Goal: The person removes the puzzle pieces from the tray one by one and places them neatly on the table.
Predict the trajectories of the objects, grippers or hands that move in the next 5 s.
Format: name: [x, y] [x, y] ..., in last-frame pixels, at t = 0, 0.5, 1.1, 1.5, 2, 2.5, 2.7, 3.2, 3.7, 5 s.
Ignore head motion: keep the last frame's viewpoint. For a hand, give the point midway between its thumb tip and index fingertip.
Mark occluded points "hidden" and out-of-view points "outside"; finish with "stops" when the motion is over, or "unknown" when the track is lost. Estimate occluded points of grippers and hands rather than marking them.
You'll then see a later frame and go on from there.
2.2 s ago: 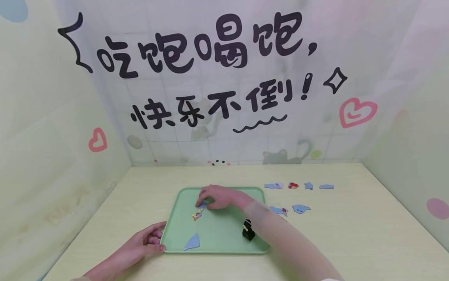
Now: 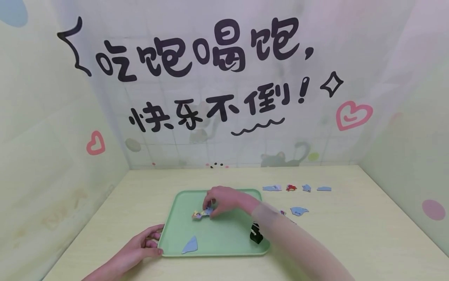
blue puzzle piece with yellow cartoon print: [203, 214] [212, 203] [236, 191] [253, 190] [281, 186] [303, 187] [310, 188] [319, 198] [322, 205] [322, 210]
right hand: [200, 213] [209, 204] [232, 194] [249, 192] [277, 189] [298, 189] [305, 190] [313, 200] [316, 206] [317, 211]

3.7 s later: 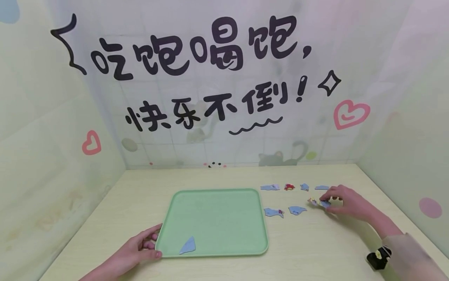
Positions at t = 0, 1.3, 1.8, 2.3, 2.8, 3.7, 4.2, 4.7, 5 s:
right hand: [314, 205] [315, 210] [315, 210] [315, 211] [313, 209] [268, 192] [237, 189] [212, 202] [201, 215]

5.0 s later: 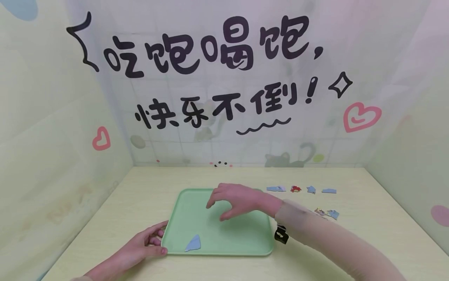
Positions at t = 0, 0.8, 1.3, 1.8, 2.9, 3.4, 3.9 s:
plain blue triangular puzzle piece: [194, 244] [194, 244] [194, 244] [195, 245] [201, 236] [211, 223] [228, 206]
right hand: [207, 213] [189, 239] [188, 244] [189, 245] [195, 236] [204, 222] [220, 206]

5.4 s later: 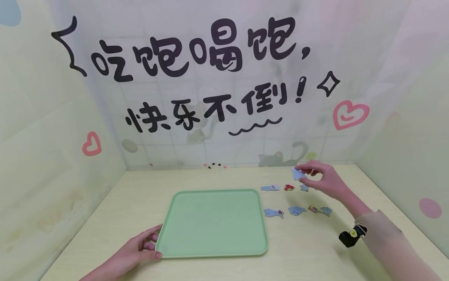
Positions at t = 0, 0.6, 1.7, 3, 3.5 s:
plain blue triangular puzzle piece: [299, 174] [325, 180] [345, 200] [341, 208] hidden
right hand: [290, 174] [316, 180] [336, 198] [333, 209] unknown

